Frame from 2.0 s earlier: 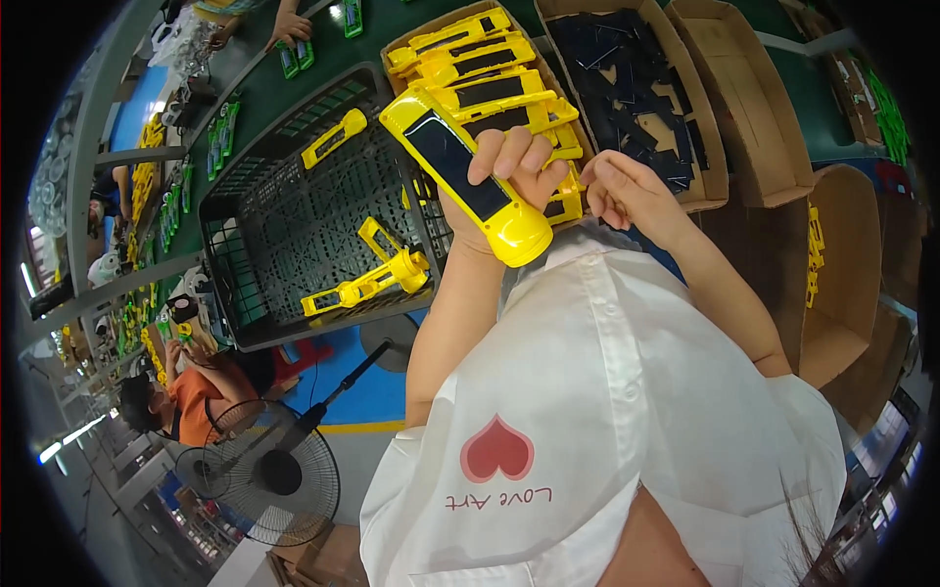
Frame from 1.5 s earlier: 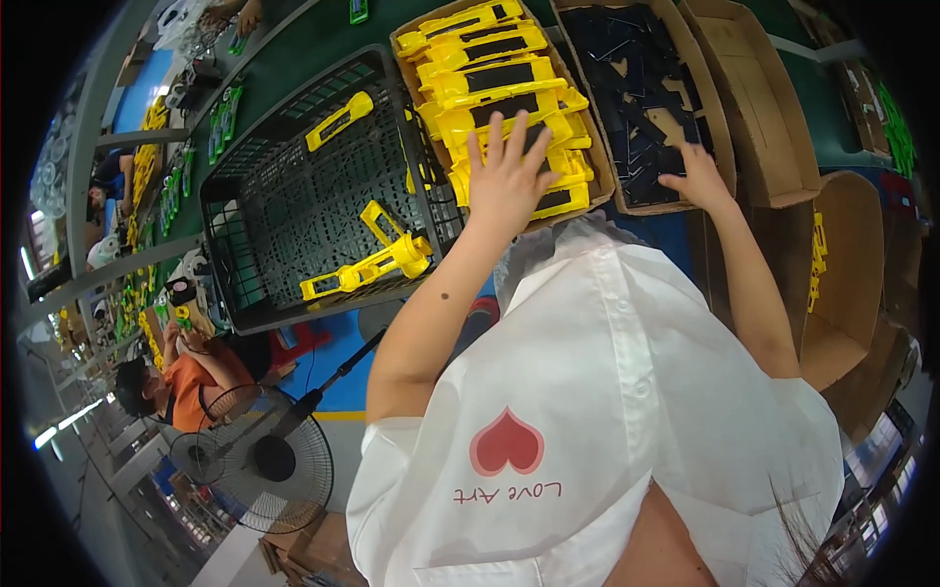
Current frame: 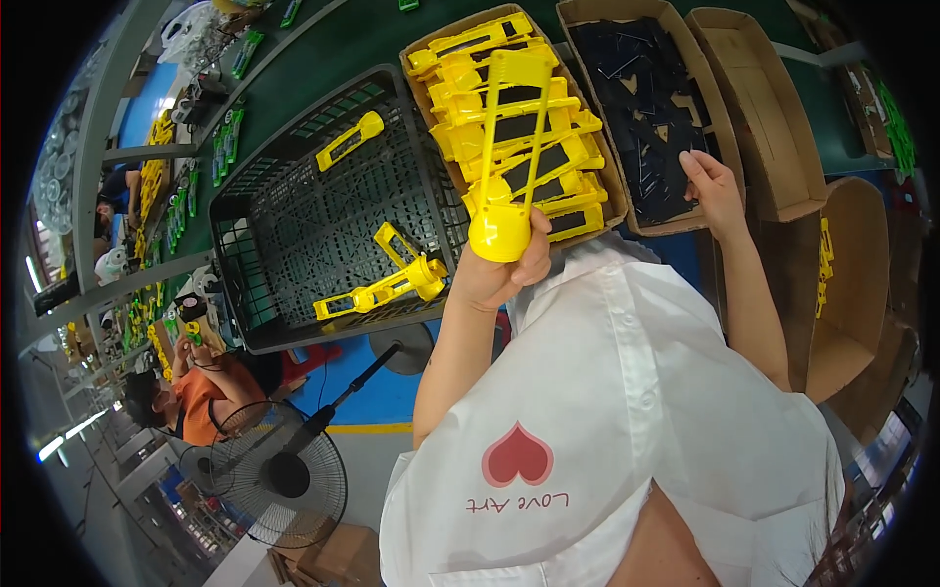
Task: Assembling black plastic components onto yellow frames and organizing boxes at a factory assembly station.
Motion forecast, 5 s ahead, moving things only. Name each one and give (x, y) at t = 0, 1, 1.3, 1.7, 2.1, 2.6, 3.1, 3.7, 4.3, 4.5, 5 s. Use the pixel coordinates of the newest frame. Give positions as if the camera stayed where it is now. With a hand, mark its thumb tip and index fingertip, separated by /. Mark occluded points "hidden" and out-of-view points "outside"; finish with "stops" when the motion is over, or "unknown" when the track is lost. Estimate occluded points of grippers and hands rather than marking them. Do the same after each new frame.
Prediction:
yellow plastic frame: (510, 154) (572, 161) (493, 132) (570, 141) (563, 196) (564, 208) (575, 196) (474, 45) hidden hidden hidden
yellow plastic frame: (391, 288) (391, 288) (391, 288) (391, 288) (391, 288) (391, 288) (391, 288) (391, 288) (391, 288) (392, 289) (344, 204)
black rectangular panel: (681, 154) (635, 167) (621, 182) (618, 158) (601, 203) (579, 201) (574, 202) hidden hidden hidden hidden
left hand: (505, 222)/(537, 224) (551, 216)/(571, 222) (502, 193)/(504, 188) (543, 194)/(559, 181) (529, 207)/(528, 195) (536, 215)/(534, 204) (570, 214)/(539, 221) (492, 50)/(483, 27) (382, 232)/(374, 229) (424, 259)/(397, 267) (326, 261)/(314, 251)
right hand: (683, 155)/(674, 162) (640, 180)/(636, 182) (622, 189)/(613, 179) (617, 167)/(612, 157) (638, 193)/(639, 207) (603, 194)/(622, 199) (588, 200)/(609, 184) (640, 196)/(637, 191) (650, 143)/(660, 137) (644, 136)/(658, 139) (658, 137)/(657, 137)

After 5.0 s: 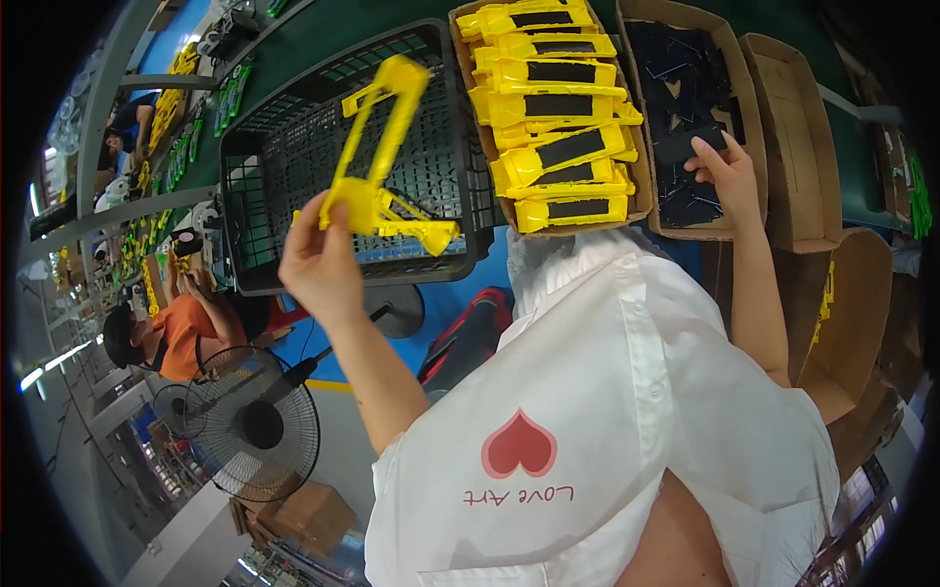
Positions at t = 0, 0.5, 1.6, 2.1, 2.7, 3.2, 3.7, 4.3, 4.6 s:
yellow plastic frame: (373, 144) (560, 89) (596, 186) (598, 189) (593, 133) (582, 112) stops
yellow plastic frame: (416, 230) (416, 230) (416, 230) (416, 230) (416, 230) (416, 230) (404, 208) (393, 160) (560, 185)
black rectangular panel: (687, 145) (665, 152) (617, 184) (609, 187) (602, 138) (594, 113) stops
black rectangular panel: hidden hidden hidden hidden hidden (711, 141) (694, 149) (627, 156) (618, 187)
left hand: (338, 204)/(326, 193) (543, 177)/(553, 192) (556, 192)/(562, 185) (560, 194)/(561, 183) (585, 145)/(562, 109) (391, 159)/(388, 154) (374, 218)/(371, 213) (392, 194)/(396, 179) (505, 205)/(511, 191)
right hand: (693, 142)/(692, 143) (700, 140)/(694, 150) (647, 180)/(659, 191) (631, 174)/(657, 169) (622, 150)/(627, 134) (710, 154)/(720, 161) (687, 144)/(682, 145) (644, 177)/(651, 170) (653, 196)/(651, 198)

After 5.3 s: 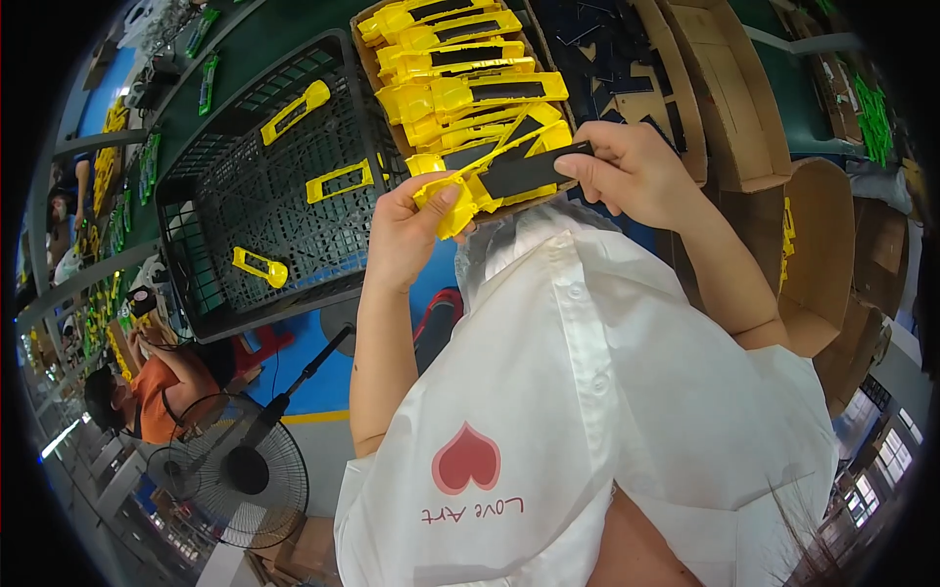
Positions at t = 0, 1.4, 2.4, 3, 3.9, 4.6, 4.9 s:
yellow plastic frame: (492, 173) (517, 154) (478, 114) stops
yellow plastic frame: (342, 182) (342, 182) (354, 196) (386, 140) (563, 164) (462, 50) (455, 60)
black rectangular panel: (533, 170) (534, 153) (487, 113) stops
black rectangular panel: hidden hidden hidden (654, 132) (541, 117) (553, 68) (574, 78)
left hand: (460, 188)/(468, 181) (474, 188)/(444, 119) (318, 196)/(315, 183) (421, 173)/(437, 186) (489, 137)/(522, 91) (444, 115)/(468, 103) (446, 127)/(469, 109)
right hand: (561, 167)/(577, 178) (586, 177)/(592, 137) (648, 109)/(652, 101) (658, 140)/(665, 124) (550, 138)/(521, 125) (564, 91)/(561, 83) (573, 78)/(575, 77)

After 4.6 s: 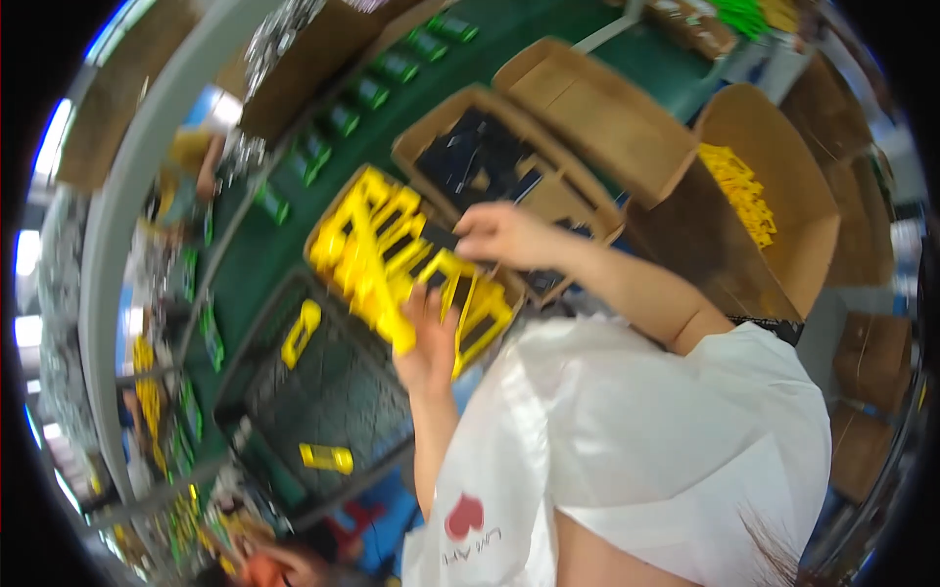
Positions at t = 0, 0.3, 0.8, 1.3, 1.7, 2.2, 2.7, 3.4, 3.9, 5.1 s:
yellow plastic frame: (378, 271) (373, 289) (402, 280) (402, 281) (415, 270) (425, 289) (474, 306) (433, 299) (432, 330) (458, 297)
black rectangular panel: (445, 238) (459, 242) (444, 278) (441, 278) (442, 271) (462, 273) (477, 298) (451, 286) (458, 303) (460, 292)
left hand: (394, 320)/(402, 306) (398, 331)/(404, 311) (414, 318)/(416, 289) (408, 322)/(417, 295) (419, 312)/(411, 291) (403, 324)/(404, 304) (453, 330)/(449, 321) (412, 333)/(411, 322) (420, 334)/(423, 325) (433, 317)/(433, 309)
right hand: (462, 252)/(458, 244) (457, 245)/(460, 240) (448, 268)/(437, 259) (451, 250)/(450, 258) (452, 268)/(454, 270) (481, 245)/(491, 252) (483, 288)/(494, 279) (480, 269)/(489, 260) (473, 291)/(486, 283) (478, 274)/(496, 241)

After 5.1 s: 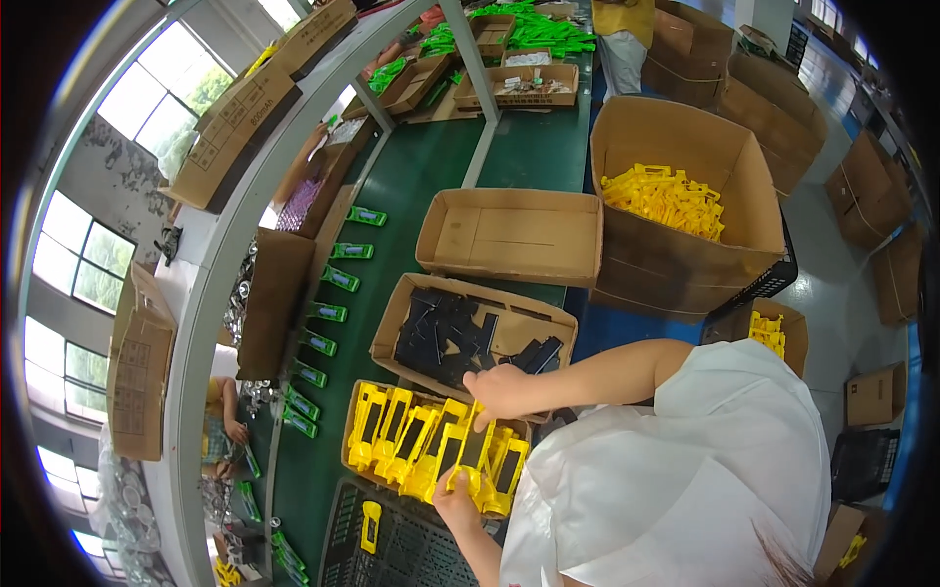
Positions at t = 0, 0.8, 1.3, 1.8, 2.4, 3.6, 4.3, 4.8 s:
yellow plastic frame: (467, 452) (486, 451) (367, 428) hidden hidden hidden hidden hidden
yellow plastic frame: outside outside outside outside (431, 534) stops
yellow plastic frame: (370, 527) (370, 527) (370, 527) (370, 527) (367, 523) (461, 470) (477, 473) (480, 470)
black rectangular panel: (473, 443) (490, 449) (375, 428) hidden hidden hidden hidden hidden
black rectangular panel: hidden hidden hidden hidden (526, 319) (486, 448) stops
left hand: (462, 471)/(460, 465) (486, 460)/(479, 466) (371, 437)/(349, 432) outside (367, 499)/(354, 511) (458, 497)/(454, 485) (471, 485)/(473, 478) (473, 482)/(473, 475)
right hand: (480, 424)/(481, 391) (495, 456)/(483, 423) (495, 346)/(482, 331) (492, 314)/(497, 303) (518, 333)/(523, 327) (479, 439)/(484, 435) (480, 443)/(484, 425) (478, 444)/(478, 417)

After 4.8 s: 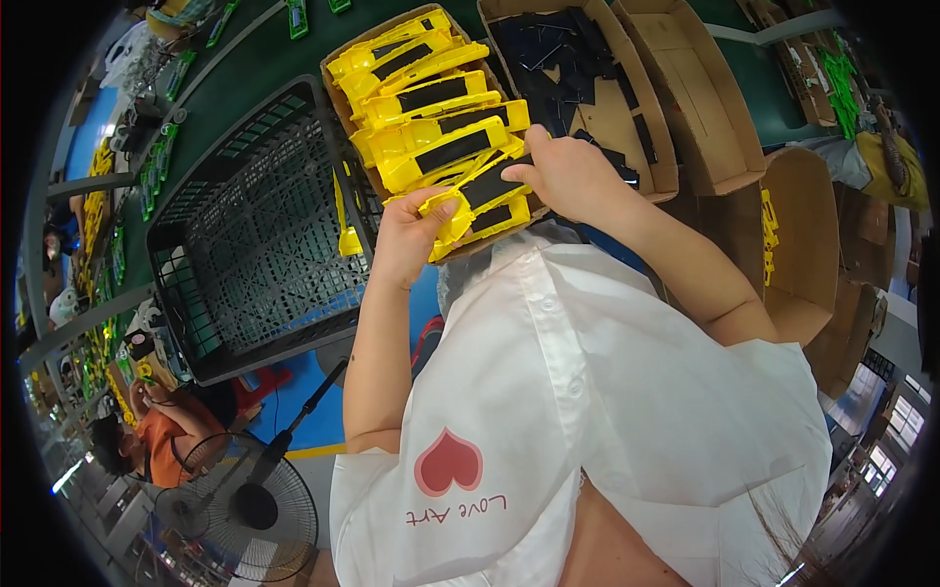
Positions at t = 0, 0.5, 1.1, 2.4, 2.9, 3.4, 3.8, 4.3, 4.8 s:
yellow plastic frame: (345, 217) (345, 217) (345, 217) (345, 217) (345, 217) (345, 217) (314, 200) (274, 178) (534, 103)
yellow plastic frame: (473, 198) (485, 184) (426, 151) (432, 154) (434, 70) (415, 97) stops
black rectangular panel: (492, 182) (498, 180) (426, 136) (432, 143) (436, 70) (424, 93) stops
black rectangular panel: hidden hidden hidden hidden hidden hidden hidden (618, 111) (536, 126)
left hand: (456, 202)/(459, 195) (471, 191)/(461, 192) (436, 126)/(446, 146) (411, 160)/(454, 157) (426, 62)/(417, 61) (286, 170)/(271, 167) (352, 253)/(341, 240) (283, 234)/(283, 209) (506, 132)/(515, 121)
right hand: (509, 173)/(536, 150) (521, 166)/(545, 157) (577, 110)/(532, 113) (504, 241)/(518, 226) (607, 167)/(615, 168) (593, 90)/(609, 71) (567, 65)/(555, 52) (607, 122)/(616, 113) (551, 153)/(537, 140)

